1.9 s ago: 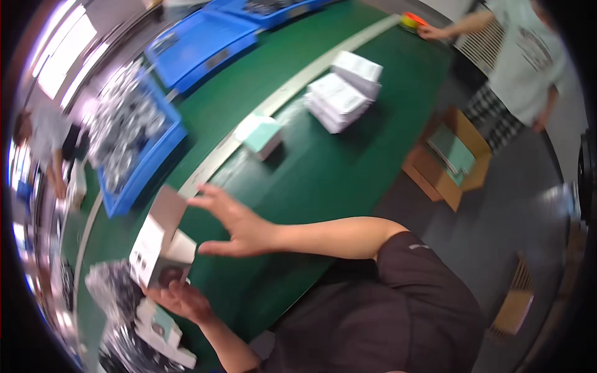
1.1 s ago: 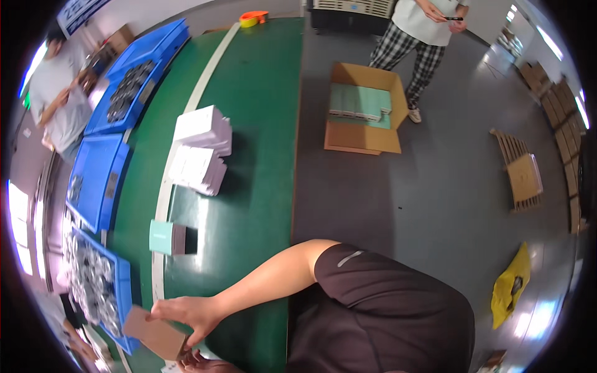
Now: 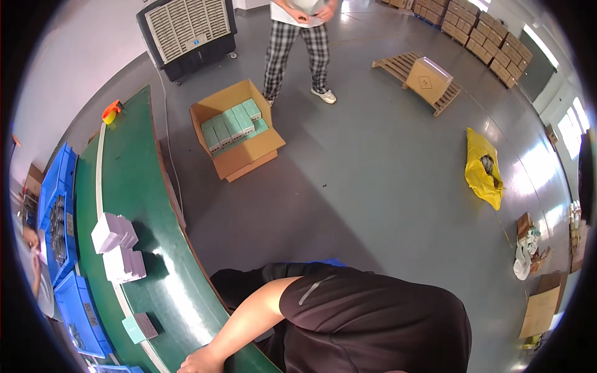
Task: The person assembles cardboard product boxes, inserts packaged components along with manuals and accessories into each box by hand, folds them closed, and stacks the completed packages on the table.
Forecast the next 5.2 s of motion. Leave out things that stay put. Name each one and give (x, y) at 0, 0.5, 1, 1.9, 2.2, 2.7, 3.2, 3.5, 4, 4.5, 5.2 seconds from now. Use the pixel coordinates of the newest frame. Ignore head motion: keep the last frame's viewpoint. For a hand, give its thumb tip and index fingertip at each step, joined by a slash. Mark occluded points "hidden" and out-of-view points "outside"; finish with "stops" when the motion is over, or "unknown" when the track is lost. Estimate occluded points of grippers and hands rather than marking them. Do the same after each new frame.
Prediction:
mint and white product box: hidden outside outside outside outside outside (194, 371) outside outside outside outside

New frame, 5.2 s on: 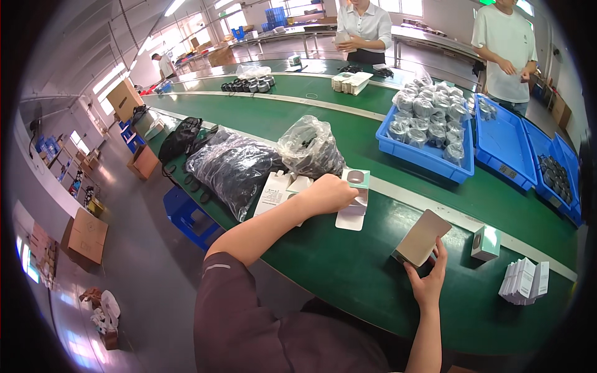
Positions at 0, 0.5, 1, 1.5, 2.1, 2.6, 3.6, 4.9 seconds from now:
mint and white product box: (420, 242) (423, 242) (432, 234) (434, 234) (431, 235) (429, 235) (425, 244) (423, 235)
white folded paper manual: hidden hidden hidden hidden hidden hidden (420, 223) (421, 239)
left hand: (347, 200)/(342, 197) (349, 204)/(347, 202) (356, 211)/(354, 207) (354, 220)/(351, 212) (350, 214)/(350, 210) (348, 211)/(344, 209) (405, 244)/(409, 236) (421, 145)/(418, 140)
right hand: (408, 265)/(438, 237) (412, 264)/(442, 236) (425, 258)/(452, 224) (424, 256)/(453, 226) (420, 258)/(448, 228) (418, 261)/(446, 229) (407, 268)/(433, 233) (412, 259)/(442, 227)

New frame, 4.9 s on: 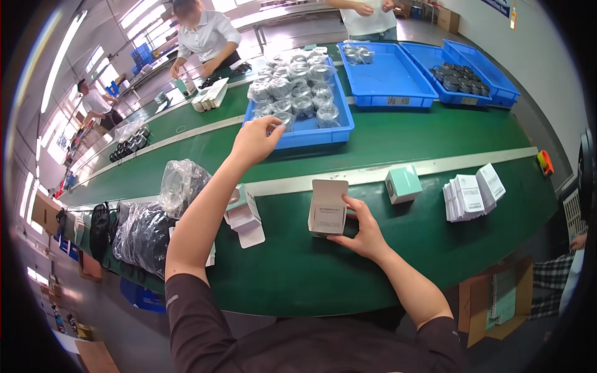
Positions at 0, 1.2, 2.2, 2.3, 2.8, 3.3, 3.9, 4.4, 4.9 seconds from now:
mint and white product box: (328, 213) (327, 214) (328, 213) (326, 212) (325, 212) (331, 212) (341, 209) stops
plastic-wrapped round silver speaker: (284, 121) (293, 124) (333, 221) (331, 221) (331, 219) (329, 217) (340, 214) stops
left hand: (283, 131)/(280, 126) (300, 149)/(290, 113) (333, 244)/(336, 211) (334, 240)/(334, 212) (328, 231)/(327, 216) (242, 192)/(236, 179) (202, 187)/(203, 182) (194, 178)/(195, 171) (194, 184)/(190, 168)
right hand: (331, 239)/(343, 196) (333, 242)/(343, 199) (335, 239)/(342, 200) (334, 238)/(341, 200) (327, 241)/(338, 200) (333, 240)/(343, 199) (344, 235)/(356, 191) stops

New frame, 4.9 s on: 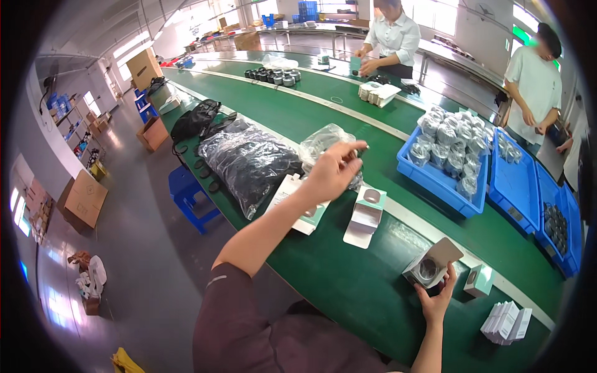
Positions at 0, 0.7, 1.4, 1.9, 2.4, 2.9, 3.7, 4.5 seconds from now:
small black cable: (357, 151) (427, 252) hidden hidden hidden hidden hidden hidden
left hand: (359, 162)/(364, 147) (424, 256)/(438, 246) (422, 249)/(424, 243) (424, 246)/(424, 242) (423, 248)/(422, 246) (415, 250)/(416, 249) (414, 262)/(420, 247) (412, 270)/(421, 258)
right hand: (416, 287)/(450, 262) (410, 285)/(442, 261) (408, 285)/(441, 260) (408, 284)/(441, 260) (408, 286)/(440, 261) (408, 285)/(440, 260) (410, 285)/(441, 260) (423, 281)/(431, 265)

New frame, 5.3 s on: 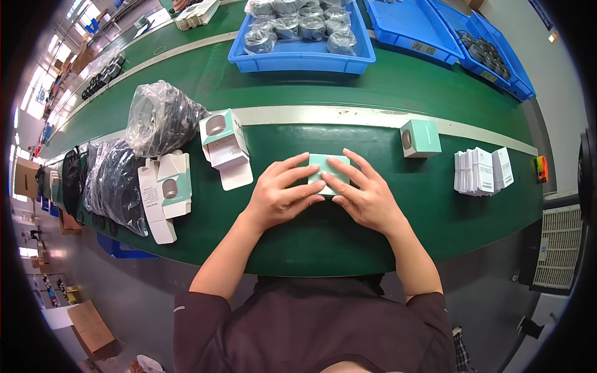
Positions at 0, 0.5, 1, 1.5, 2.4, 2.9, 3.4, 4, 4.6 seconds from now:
mint and white product box: (328, 174) (326, 174) (326, 173) (390, 187) (418, 158) (425, 155) (420, 157) (428, 166) (428, 166)
left hand: (317, 198)/(323, 184) (321, 198)/(326, 185) (318, 193)/(305, 143) (310, 180)/(306, 149) (309, 194)/(312, 179) (162, 182)/(136, 173) (170, 187)/(142, 184) (178, 180)/(150, 184) (157, 169)/(148, 176)
right hand: (333, 199)/(325, 174) (334, 203)/(326, 167) (332, 197)/(340, 149) (377, 204)/(412, 175) (412, 170)/(424, 135) (419, 166)/(429, 134) (408, 167)/(426, 135) (317, 199)/(310, 182) (316, 216)/(306, 204)

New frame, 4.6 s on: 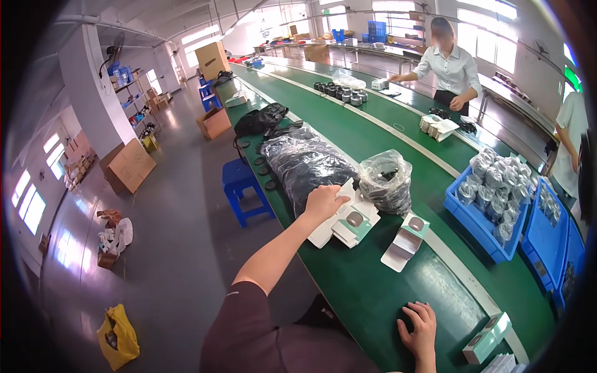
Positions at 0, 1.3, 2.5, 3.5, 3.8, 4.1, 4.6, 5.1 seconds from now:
mint and white product box: (345, 218) (430, 294) (428, 309) (459, 299) (459, 296) (453, 296) stops
left hand: (348, 201)/(337, 196) (419, 280)/(425, 252) (428, 301)/(421, 304) (419, 310)/(432, 288) (399, 260)/(402, 248) (393, 256)/(401, 243) (394, 251)/(398, 244) (397, 251)/(398, 243)
right hand: (400, 323)/(405, 311) (416, 325)/(439, 295) (408, 315)/(440, 314) (440, 319)/(479, 305) (432, 315)/(477, 300) (425, 314)/(470, 298) stops

